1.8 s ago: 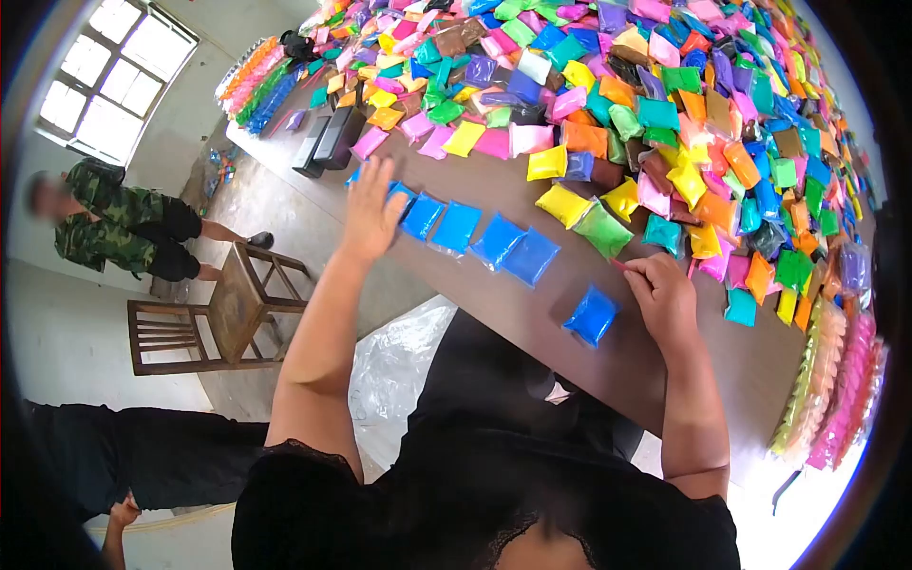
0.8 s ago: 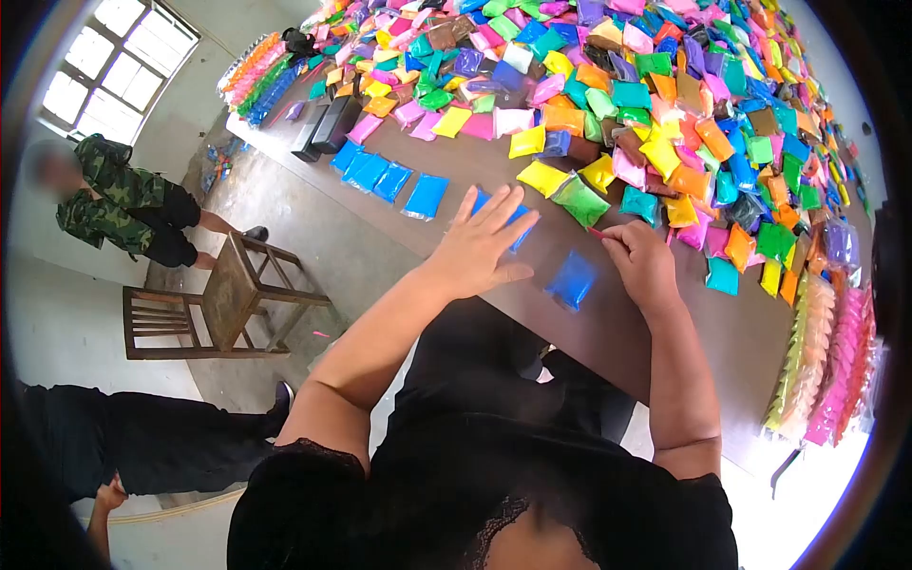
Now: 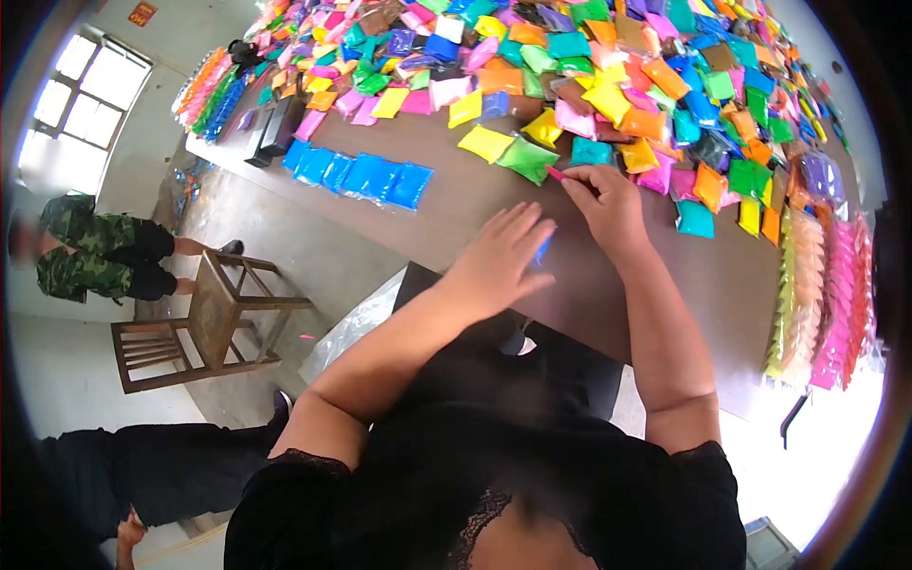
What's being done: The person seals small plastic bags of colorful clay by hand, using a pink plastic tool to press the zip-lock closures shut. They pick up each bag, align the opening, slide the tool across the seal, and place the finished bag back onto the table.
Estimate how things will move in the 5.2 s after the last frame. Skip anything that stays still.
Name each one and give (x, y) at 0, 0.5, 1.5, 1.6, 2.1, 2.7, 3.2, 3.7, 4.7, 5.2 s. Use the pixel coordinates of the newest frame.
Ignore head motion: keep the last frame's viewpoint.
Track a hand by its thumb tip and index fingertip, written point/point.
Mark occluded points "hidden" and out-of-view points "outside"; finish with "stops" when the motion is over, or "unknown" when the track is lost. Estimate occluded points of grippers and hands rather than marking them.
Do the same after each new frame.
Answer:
blue clay bag: (539, 248) (508, 195) (521, 210) (522, 212) (509, 195) (511, 218) (513, 219) (508, 227) (513, 239) (516, 245)
pink plastic tool: (557, 175) (528, 194) (549, 187) (548, 187) (547, 184) (541, 195) (543, 189) (533, 197) stops
left hand: (546, 279)/(549, 221) (528, 201)/(524, 180) (539, 222)/(532, 183) (526, 211)/(523, 184) (515, 197)/(527, 189) (523, 229)/(518, 205) (512, 217)/(517, 198) (507, 216)/(509, 201) (530, 272)/(527, 226) (529, 277)/(514, 219)
right hand: (568, 185)/(570, 174) (545, 203)/(549, 197) (540, 207)/(543, 203) (541, 203)/(545, 204) (541, 194)/(538, 200) (535, 207)/(539, 198) (536, 202)/(532, 207) (532, 210)/(534, 212) (544, 206)/(547, 206) unknown

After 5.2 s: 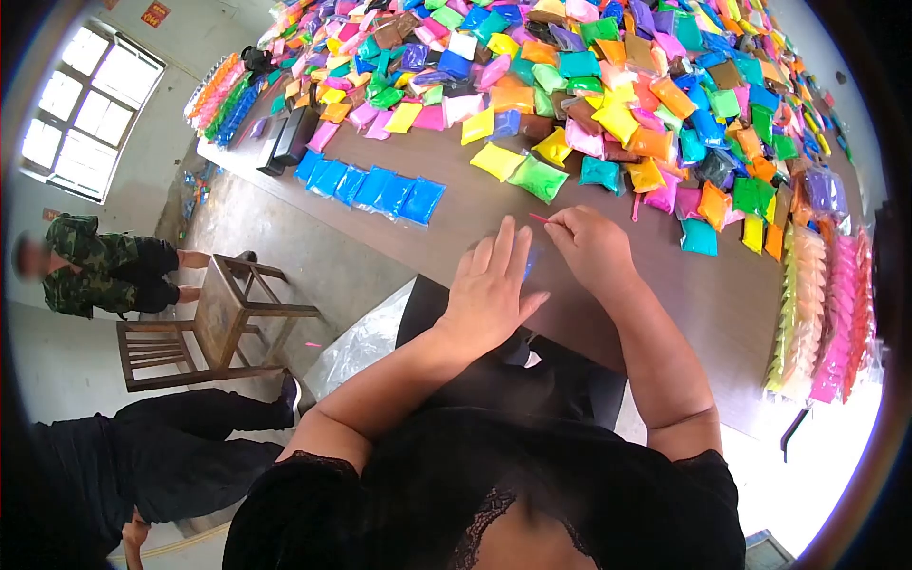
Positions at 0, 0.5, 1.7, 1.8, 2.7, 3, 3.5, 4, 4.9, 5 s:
blue clay bag: (524, 262) hidden (511, 250) (511, 251) (516, 222) (516, 226) (497, 204) (506, 243) (507, 233) (512, 233)
pink plastic tool: (544, 217) (544, 216) (521, 237) (521, 238) (568, 194) (553, 208) (551, 207) (546, 201) (538, 203) (538, 200)
left hand: (537, 293)/(524, 237) (544, 306)/(533, 244) (520, 294)/(523, 258) (519, 293)/(522, 257) (507, 225)/(511, 201) (512, 229)/(511, 201) (510, 216)/(509, 189) (507, 264)/(502, 215) (516, 249)/(516, 220) (514, 242)/(513, 215)

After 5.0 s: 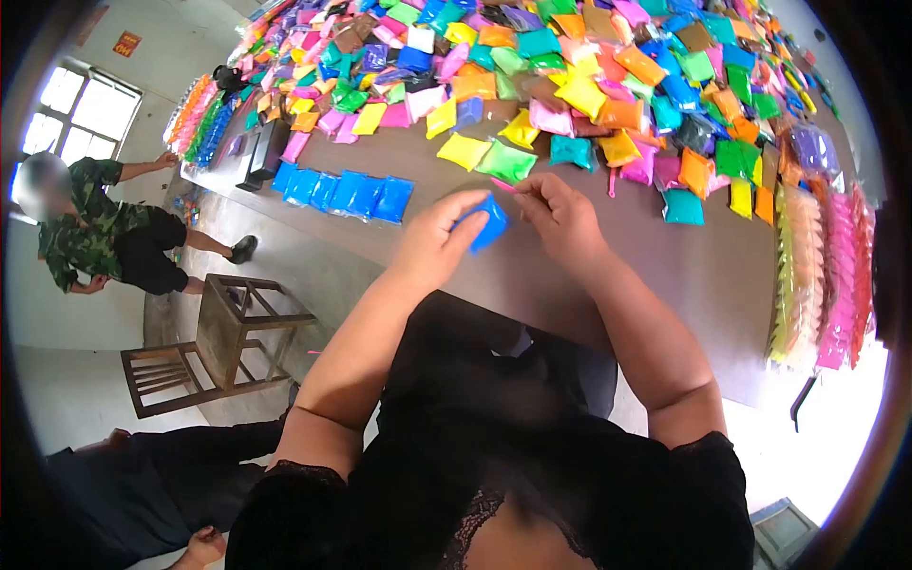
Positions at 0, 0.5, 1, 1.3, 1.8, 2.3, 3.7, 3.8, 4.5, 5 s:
blue clay bag: (482, 222) (492, 235) (484, 244) (484, 245) (479, 222) (487, 221) (483, 228) (481, 230) (480, 226) (480, 211)
pink plastic tool: (504, 185) (507, 190) (506, 195) (498, 226) (522, 175) (491, 202) (506, 194) (492, 213) (532, 168) (522, 192)
left hand: (485, 232)/(481, 203) (499, 256)/(489, 209) (482, 268)/(481, 238) (482, 271)/(482, 240) (471, 222)/(466, 196) (486, 245)/(492, 221) (482, 265)/(491, 244) (488, 263)/(491, 240) (493, 244)/(491, 211) (494, 216)/(477, 180)
right hand: (519, 203)/(521, 194) (521, 203)/(523, 194) (524, 205)/(524, 194) (516, 233)/(515, 223) (531, 186)/(530, 187) (507, 213)/(507, 208) (525, 204)/(528, 198) (517, 214)/(517, 209) (528, 182)/(532, 175) (510, 209)/(507, 211)

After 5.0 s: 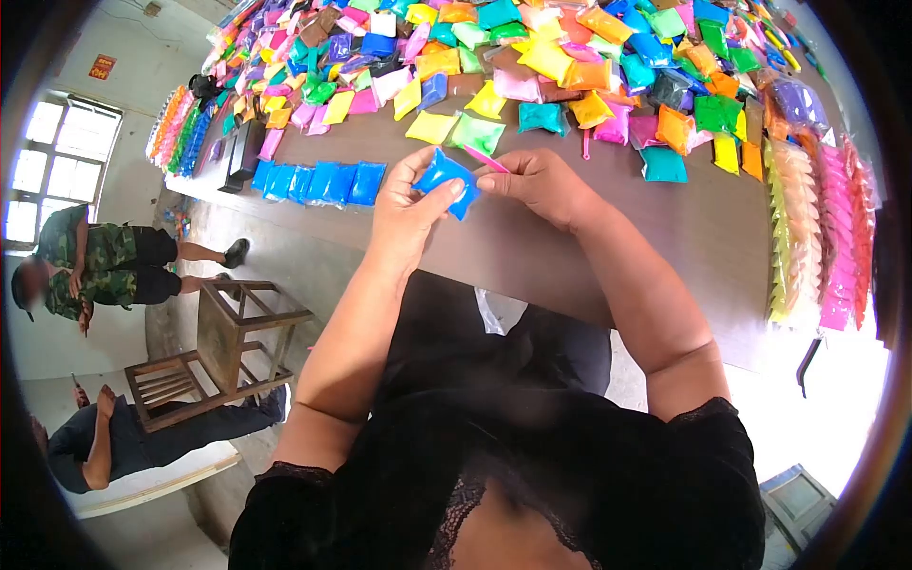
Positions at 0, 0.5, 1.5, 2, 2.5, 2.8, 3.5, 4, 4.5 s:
blue clay bag: (447, 184) (391, 176) (462, 211) (457, 209) (459, 201) (463, 200) (451, 193) stops
pink plastic tool: (489, 161) (502, 144) (477, 194) (488, 156) (486, 160) (490, 153) (485, 157) (464, 189) (469, 188)
left hand: (461, 188)/(443, 154) (426, 175)/(415, 145) (476, 235)/(479, 209) (463, 226)/(464, 191) (478, 210)/(464, 172) (478, 213)/(472, 189) (460, 221)/(455, 195) (468, 230)/(463, 201) (465, 229)/(468, 202)
right hand: (477, 178)/(476, 181) (482, 167)/(487, 177) (495, 199)/(504, 195) (502, 172)/(506, 165) (476, 188)/(472, 176) (480, 180)/(479, 179) (503, 162)/(505, 158) (490, 186)/(487, 182) (492, 188)/(495, 181)

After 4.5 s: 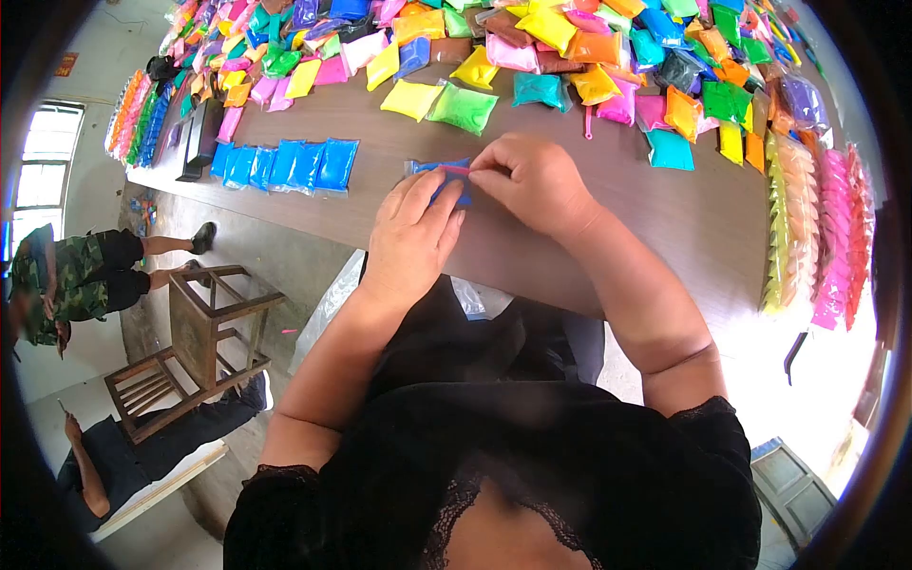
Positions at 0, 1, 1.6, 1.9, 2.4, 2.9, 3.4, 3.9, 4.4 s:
blue clay bag: (440, 182) (462, 160) (473, 184) (463, 176) (473, 196) (468, 183) (455, 176) (440, 161) (462, 169)
pink plastic tool: (457, 170) (506, 120) (499, 137) (511, 110) (519, 115) (514, 112) (536, 100) (512, 137) (509, 120)
left hand: (453, 217)/(457, 186) (476, 177)/(466, 136) (480, 197)/(479, 179) (469, 193)/(470, 178) (463, 193)/(475, 194) (467, 185)/(474, 181) (464, 185)/(461, 175) (426, 158)/(451, 159) (461, 177)/(453, 150)
right hand: (485, 170)/(488, 162) (492, 141)/(487, 142) (485, 156)/(480, 153) (492, 139)/(486, 142) (502, 143)/(496, 150) (495, 136)/(487, 148) (501, 122)/(501, 133) (476, 168)/(477, 148) (483, 144)/(474, 144)

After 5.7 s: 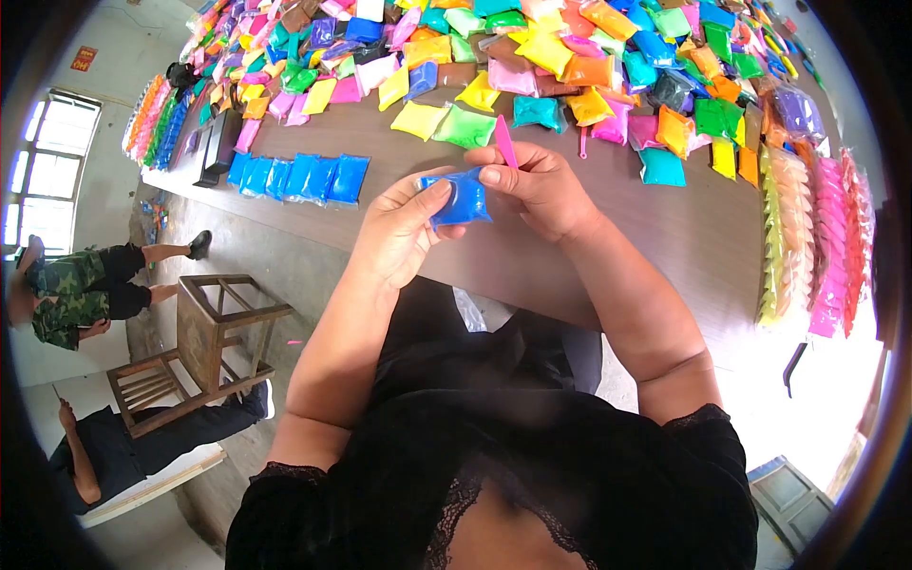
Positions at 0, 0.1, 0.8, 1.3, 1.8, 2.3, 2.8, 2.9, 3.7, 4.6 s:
blue clay bag: (456, 198) (460, 204) (461, 195) (469, 210) (430, 181) (430, 168) (438, 160) (440, 158) (468, 205) (400, 186)
pink plastic tool: (506, 144) (509, 147) (498, 151) (501, 153) (490, 157) (487, 151) (484, 164) (501, 139) (504, 126) (532, 108)
left hand: (435, 182)/(449, 172) (440, 187)/(457, 176) (458, 186)/(462, 163) (472, 199)/(482, 168) (430, 171)/(425, 156) (428, 160)/(435, 154) (432, 148)/(442, 143) (427, 146)/(437, 143) (481, 249)/(468, 174) (408, 187)/(353, 145)
right hand: (482, 169)/(480, 169) (479, 175)/(479, 175) (478, 171)/(473, 167) (479, 173)/(473, 176) (467, 178)/(463, 178) (469, 175)/(469, 185) (468, 186)/(467, 185) (477, 172)/(474, 178) (498, 135)/(488, 159) (523, 115)/(502, 142)

